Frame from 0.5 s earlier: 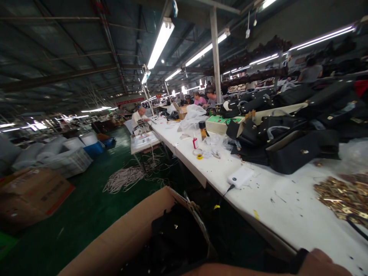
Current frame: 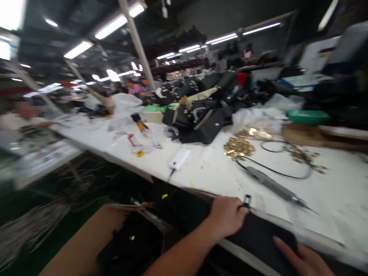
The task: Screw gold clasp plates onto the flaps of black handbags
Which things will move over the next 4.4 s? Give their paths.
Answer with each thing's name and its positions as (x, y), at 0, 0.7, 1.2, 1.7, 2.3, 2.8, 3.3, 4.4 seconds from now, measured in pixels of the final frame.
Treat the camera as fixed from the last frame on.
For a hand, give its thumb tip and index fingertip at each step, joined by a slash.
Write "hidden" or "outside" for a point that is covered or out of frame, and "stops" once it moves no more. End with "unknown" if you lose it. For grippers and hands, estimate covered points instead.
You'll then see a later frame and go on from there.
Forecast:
black handbag: (262, 242) (256, 224) (253, 220) (254, 217) (252, 218) (252, 222) (250, 224) (250, 226)
gold clasp plate: hidden hidden hidden hidden (249, 156) (254, 172) (251, 181) (247, 185)
left hand: (250, 212)/(244, 214) (241, 199)/(244, 196) (241, 194)/(242, 195) (240, 195)/(241, 195) (240, 194)/(241, 194) (241, 195)/(243, 191) (245, 192)/(247, 184) (245, 184)/(250, 183)
right hand: (270, 237)/(272, 249) (275, 221)/(289, 237) (253, 153)/(251, 155) (242, 154)/(242, 154) (252, 157)/(248, 157) (259, 176)/(256, 176) (254, 188)/(255, 186) (250, 184)/(244, 183)

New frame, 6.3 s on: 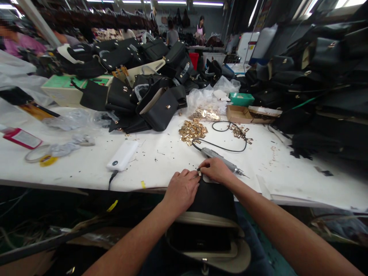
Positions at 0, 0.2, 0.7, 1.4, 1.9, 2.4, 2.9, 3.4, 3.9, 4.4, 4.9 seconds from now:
black handbag: (206, 215) (205, 214) (206, 214) (206, 213) (207, 216) (206, 215) (206, 215) (206, 214) (206, 212) (210, 203) (210, 194)
right hand: (204, 170)/(199, 170) (204, 170)/(200, 170) (204, 166)/(200, 164) (205, 175)/(200, 170) (205, 175)/(200, 171) (203, 176)/(200, 170) (204, 176)/(200, 171) (205, 176)/(200, 170) (203, 176)/(201, 171) (201, 177)/(198, 167) (244, 143)/(240, 142)

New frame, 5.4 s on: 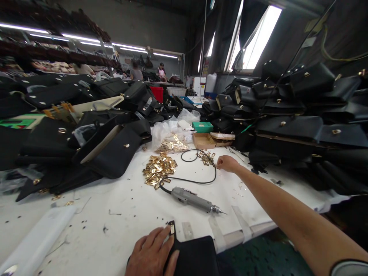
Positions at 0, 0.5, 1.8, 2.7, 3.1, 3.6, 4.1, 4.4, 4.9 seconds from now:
black handbag: (191, 259) outside outside outside outside (189, 275) outside outside outside
gray electric screwdriver: (193, 200) (193, 200) (193, 200) (193, 200) (189, 198) (219, 174) (250, 168) stops
gold clasp backing plate: (216, 165) (190, 208) (172, 226) (171, 228) (173, 226) stops
right hand: (218, 167)/(219, 166) (191, 208)/(192, 204) (176, 225)/(175, 228) (176, 224)/(174, 227) (184, 212)/(183, 201) (221, 177)/(217, 179) (245, 162)/(244, 167) (243, 162)/(243, 168) (241, 161)/(241, 168)

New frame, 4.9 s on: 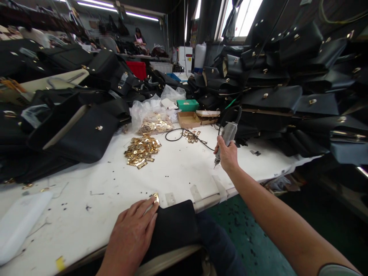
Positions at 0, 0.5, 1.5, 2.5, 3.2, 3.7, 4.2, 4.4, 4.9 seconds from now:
black handbag: (171, 236) (167, 255) (160, 267) (160, 265) (161, 263) (161, 264) (161, 265) stops
gray electric screwdriver: (226, 140) (190, 151) (166, 158) (161, 159) (150, 166) (149, 168) (144, 169) (154, 165) (161, 169)
gold clasp backing plate: (156, 199) (154, 202) (152, 204) stops
left hand: (153, 215)/(159, 203) (155, 218)/(161, 207) (158, 221)/(159, 209) stops
right hand: (218, 136)/(220, 142) (184, 144)/(185, 150) (154, 156)/(159, 159) (150, 158)/(155, 164) (129, 180)/(139, 179) (130, 183)/(139, 187) (124, 189)/(135, 185) (134, 182)/(143, 182) (142, 177)/(152, 185)

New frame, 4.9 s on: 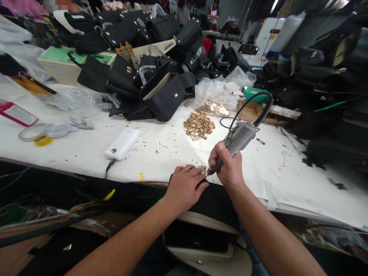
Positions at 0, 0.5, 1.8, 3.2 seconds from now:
gray electric screwdriver: (233, 145) (230, 147) (231, 148) (214, 144)
right hand: (217, 144)/(217, 155) (212, 147)/(214, 157) (214, 148)/(215, 156) (198, 153)/(203, 159)

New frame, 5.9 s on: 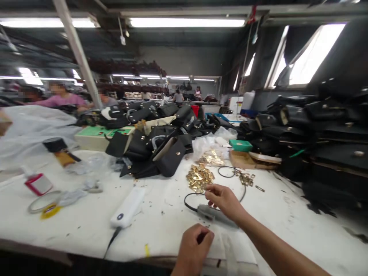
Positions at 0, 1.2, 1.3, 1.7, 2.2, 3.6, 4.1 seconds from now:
black handbag: (169, 156) (194, 256) outside outside outside outside outside
right hand: (205, 192)/(204, 191) outside outside outside (233, 261)/(224, 245) (208, 189)/(208, 191) (212, 193)/(211, 195)

